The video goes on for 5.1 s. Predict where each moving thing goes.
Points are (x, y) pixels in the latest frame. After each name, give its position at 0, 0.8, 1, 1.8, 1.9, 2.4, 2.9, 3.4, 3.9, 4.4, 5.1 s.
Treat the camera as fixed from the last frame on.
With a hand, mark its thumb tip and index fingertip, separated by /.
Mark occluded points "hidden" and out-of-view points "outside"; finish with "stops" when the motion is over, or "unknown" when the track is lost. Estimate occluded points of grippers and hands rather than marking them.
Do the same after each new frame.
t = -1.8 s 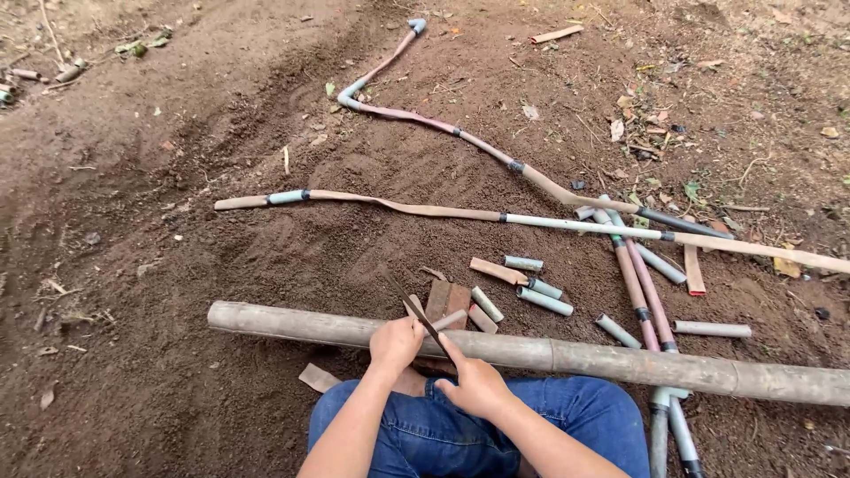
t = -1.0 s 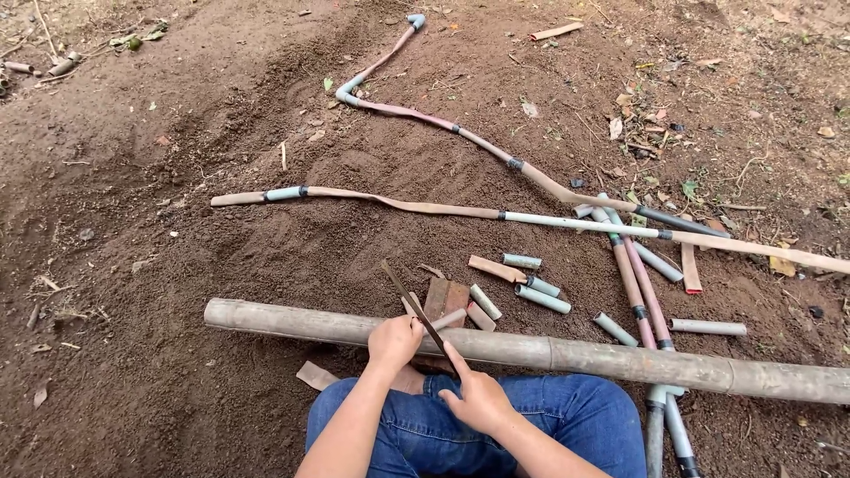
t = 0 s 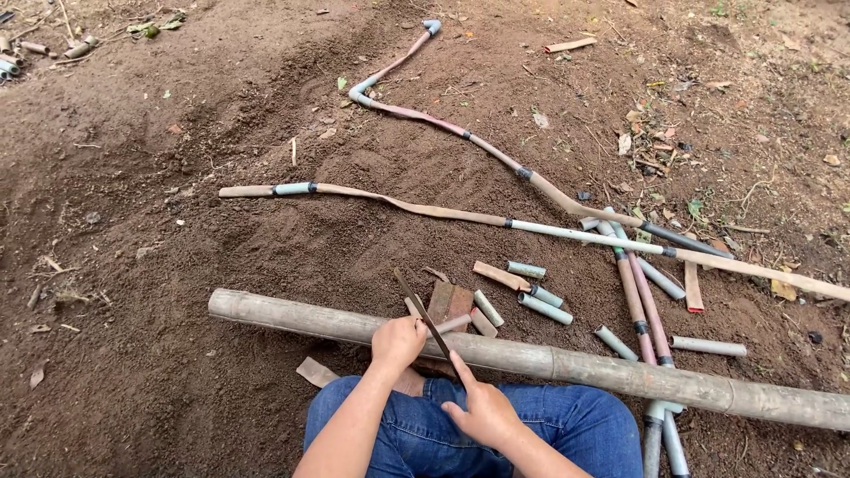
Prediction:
thin dark hand saw: (432, 328) (437, 334) (432, 330) (428, 322) (427, 321) (431, 324) (426, 318) (434, 330) (426, 312) stops
right hand: (448, 407)/(457, 349) (459, 417)/(466, 360) (449, 400)/(453, 346) (449, 400)/(455, 343) (448, 399)/(454, 343) (450, 396)/(453, 340) (437, 375)/(437, 324) (450, 401)/(456, 347) (438, 373)/(442, 327) stops

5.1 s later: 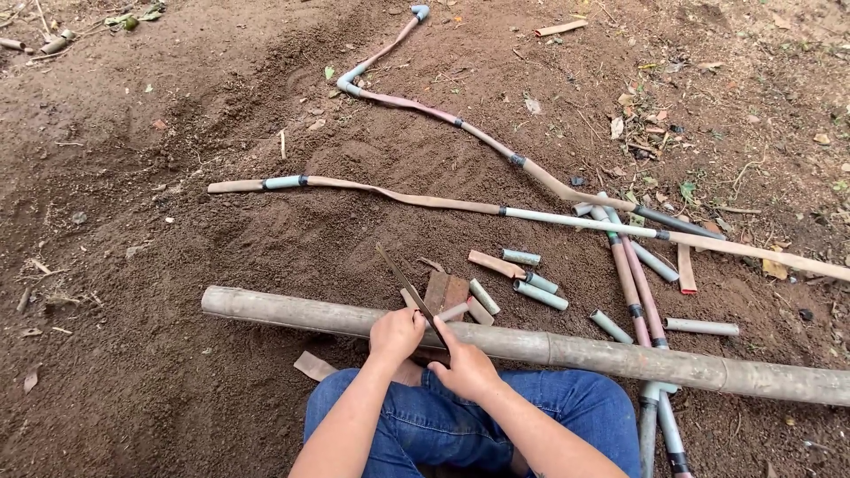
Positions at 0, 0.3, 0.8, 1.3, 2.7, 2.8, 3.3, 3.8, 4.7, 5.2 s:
thin dark hand saw: (418, 300) (419, 301) (419, 301) (418, 301) (419, 302) (419, 303) (435, 326) (425, 316) (425, 316) (431, 325)
right hand: (438, 368)/(440, 315) (438, 368)/(441, 315) (438, 368)/(441, 315) (438, 369)/(440, 315) (438, 368)/(440, 315) (438, 368)/(441, 315) (459, 408)/(464, 351) (449, 395)/(453, 340) (438, 379)/(441, 326) (452, 405)/(458, 349)

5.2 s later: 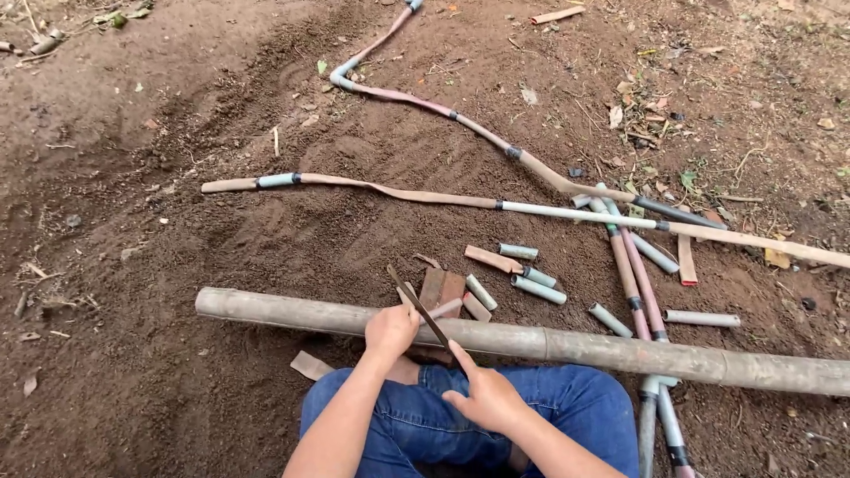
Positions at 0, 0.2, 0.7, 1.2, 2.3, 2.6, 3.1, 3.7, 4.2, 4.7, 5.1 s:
right hand: (450, 398)/(455, 342) (436, 376)/(439, 323) (432, 376)/(435, 322) (445, 387)/(450, 332) (455, 398)/(457, 342) (430, 361)/(430, 308) (438, 372)/(437, 317) (436, 374)/(439, 321) (444, 388)/(450, 331) (446, 393)/(452, 337) (439, 381)/(445, 326)

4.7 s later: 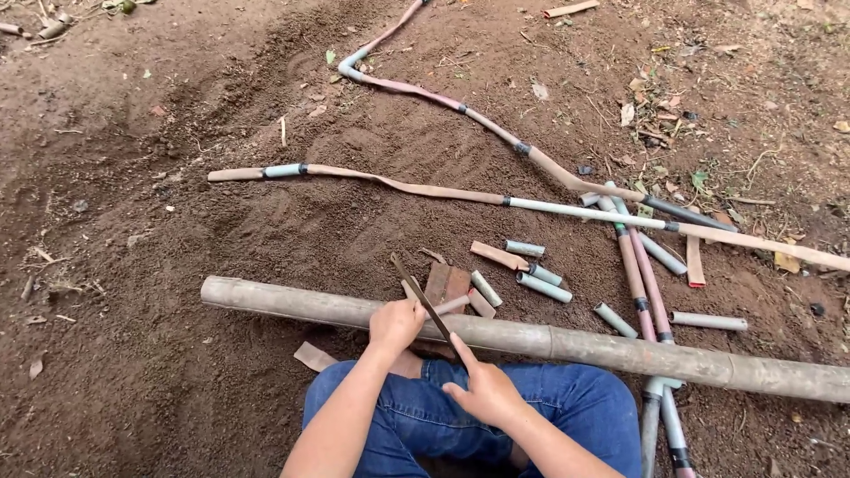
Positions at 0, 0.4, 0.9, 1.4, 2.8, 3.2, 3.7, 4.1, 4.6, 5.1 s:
thin dark hand saw: (430, 309) (426, 304) (423, 297) (424, 295) (425, 291) (436, 315) (428, 306) (428, 303) (427, 303) (420, 290)
short grey plastic pipe: (446, 308) (446, 308) (451, 309) (455, 315) (454, 306) (449, 307) (446, 303) (443, 295) (443, 296) (435, 283)
left hand: (417, 306)/(411, 318) (416, 307)/(409, 320) (420, 307)/(412, 317) (423, 309)/(415, 318) (425, 307)/(418, 319) (422, 305)/(415, 317) (417, 301)/(411, 317) (418, 299)/(413, 313) (412, 299)/(410, 312) (404, 285)/(399, 298)
right hand: (449, 389)/(457, 334) (443, 378)/(450, 322) (439, 364)/(441, 311) (441, 370)/(448, 317) (441, 366)/(448, 313) (458, 400)/(466, 344) (448, 386)/(456, 330) (448, 384)/(456, 328) (450, 383)/(459, 328) (444, 361)/(453, 322)

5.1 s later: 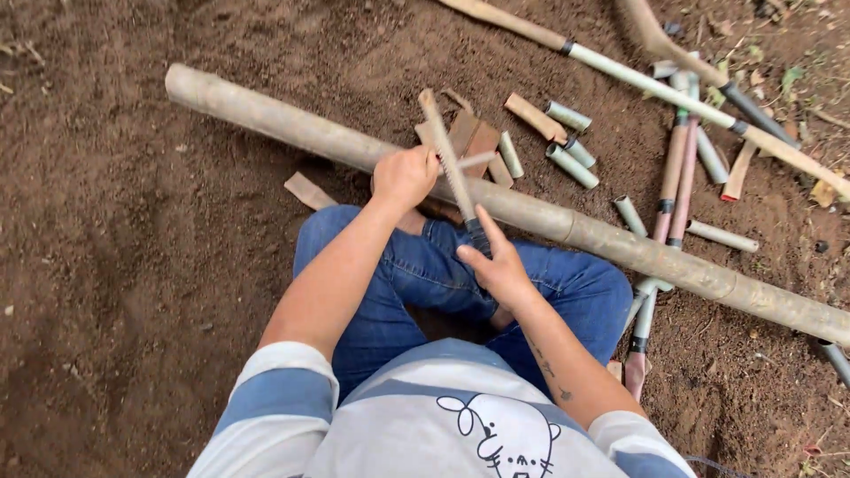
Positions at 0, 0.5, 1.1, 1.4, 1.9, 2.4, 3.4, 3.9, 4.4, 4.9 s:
thin dark hand saw: (452, 166) (446, 168) (449, 166) (455, 183) (458, 194) (460, 216) (460, 218) (455, 211) stops
short grey plastic pipe: (467, 162) (464, 158) (460, 148) (461, 156) (462, 165) (464, 192) (467, 200) (466, 204) (469, 206) (461, 197)
left hand: (431, 156)/(420, 171) (431, 149)/(420, 165) (433, 146)/(421, 160) (429, 148)/(420, 164) (431, 161)/(417, 175) (434, 190)/(421, 201) (437, 195)/(424, 207) stops
right hand: (464, 250)/(479, 211) (456, 254)/(474, 209) (459, 252)/(475, 207) (470, 273)/(484, 226) (478, 292)/(491, 239) (481, 313)/(492, 259) (474, 312)/(489, 257) (465, 296)/(479, 245) (457, 277)/(471, 225) (461, 294)/(476, 242)

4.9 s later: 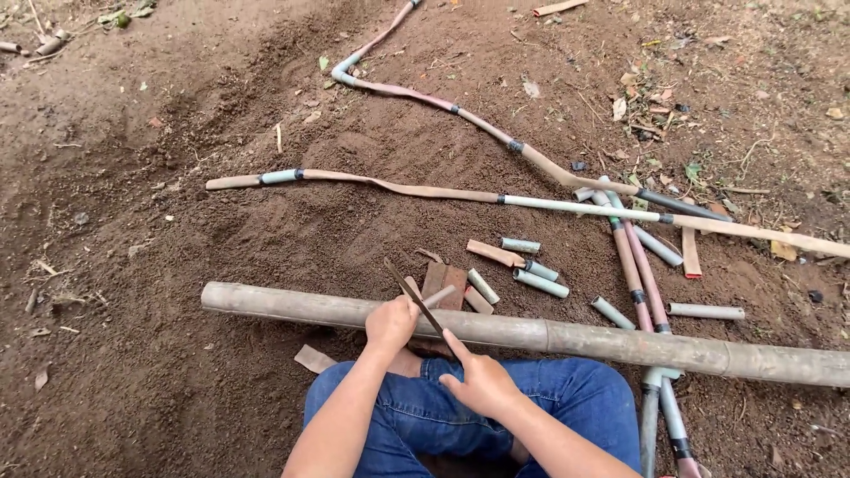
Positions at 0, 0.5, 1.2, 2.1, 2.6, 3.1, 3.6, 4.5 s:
right hand: (446, 380)/(450, 331) (440, 362)/(443, 318) (438, 356)/(439, 310) (452, 383)/(455, 333) (457, 387)/(461, 338) (453, 388)/(457, 337) (449, 381)/(453, 330) (449, 374)/(451, 325)

